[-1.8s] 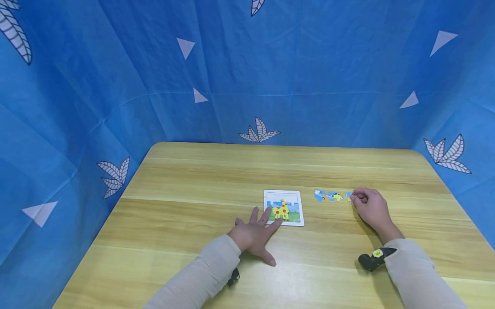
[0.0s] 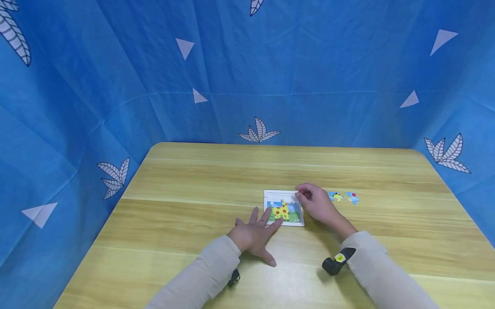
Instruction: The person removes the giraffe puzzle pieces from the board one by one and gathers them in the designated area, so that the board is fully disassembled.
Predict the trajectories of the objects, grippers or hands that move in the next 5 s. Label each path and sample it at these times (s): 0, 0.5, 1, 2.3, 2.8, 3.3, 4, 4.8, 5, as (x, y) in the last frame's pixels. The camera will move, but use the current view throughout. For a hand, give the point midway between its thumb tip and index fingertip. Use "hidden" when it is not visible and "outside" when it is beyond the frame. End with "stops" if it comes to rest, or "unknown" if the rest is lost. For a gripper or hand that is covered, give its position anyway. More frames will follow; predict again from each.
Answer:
right hand: (297, 191) (282, 197) (278, 202) stops

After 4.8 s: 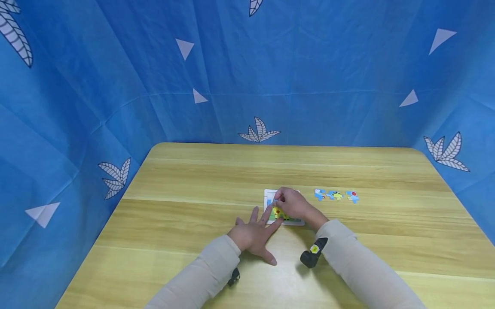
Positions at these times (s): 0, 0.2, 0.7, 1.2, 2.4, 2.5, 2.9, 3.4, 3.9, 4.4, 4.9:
blue puzzle piece with tree and giraffe rump: (271, 203) (271, 203) (271, 203) (271, 203) (271, 203) (271, 203) (272, 202) (280, 197) (297, 196) (318, 202) (320, 206)
right hand: (276, 201) (276, 201) (276, 201) (275, 201) (274, 198) (274, 198) (274, 196) (283, 191) (300, 191) (321, 199) (323, 202)

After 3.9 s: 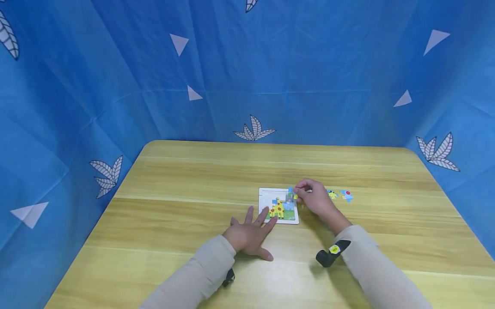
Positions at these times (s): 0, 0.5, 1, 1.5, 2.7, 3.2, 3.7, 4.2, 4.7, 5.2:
blue puzzle piece with tree and giraffe rump: (292, 195) (313, 201) (315, 205) stops
right hand: (295, 189) (315, 198) (318, 200) (319, 201) (307, 192) (287, 196) (280, 197) (279, 198) (277, 199) (276, 201)

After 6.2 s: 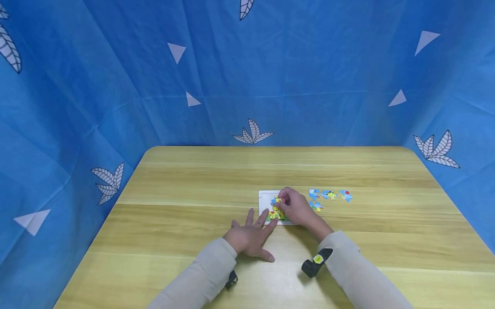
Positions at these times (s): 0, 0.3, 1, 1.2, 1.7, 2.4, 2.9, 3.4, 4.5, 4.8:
yellow giraffe body puzzle piece: (277, 203) (282, 202) (318, 201) (328, 203) (337, 210) (332, 207) stops
right hand: (279, 201) (285, 198) (320, 196) (331, 198) (337, 207) (333, 203) (333, 203) (329, 197) (293, 203) (286, 204)

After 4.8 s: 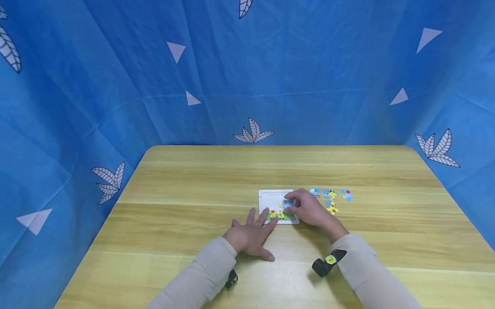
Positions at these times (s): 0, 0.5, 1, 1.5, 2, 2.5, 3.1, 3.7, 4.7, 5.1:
blue sky edge puzzle piece: (288, 205) (288, 205) (288, 205) (288, 205) (289, 205) (289, 207) (289, 205) (289, 202) (323, 198) (341, 205)
right hand: (286, 203) (285, 205) (285, 205) (284, 205) (287, 205) (289, 207) (288, 205) (289, 201) (325, 197) (342, 200)

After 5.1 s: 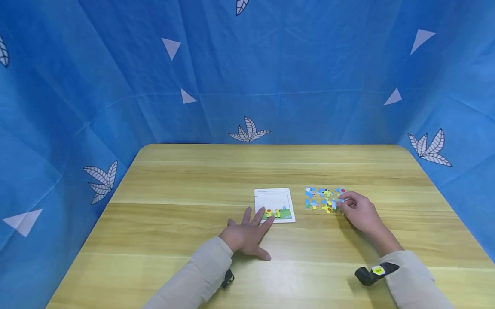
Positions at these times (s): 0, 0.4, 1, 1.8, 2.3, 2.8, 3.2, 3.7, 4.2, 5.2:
right hand: (337, 199) (346, 203) (347, 203) (338, 196) (302, 197) (274, 202) (269, 207) (266, 208) (266, 207) (268, 204)

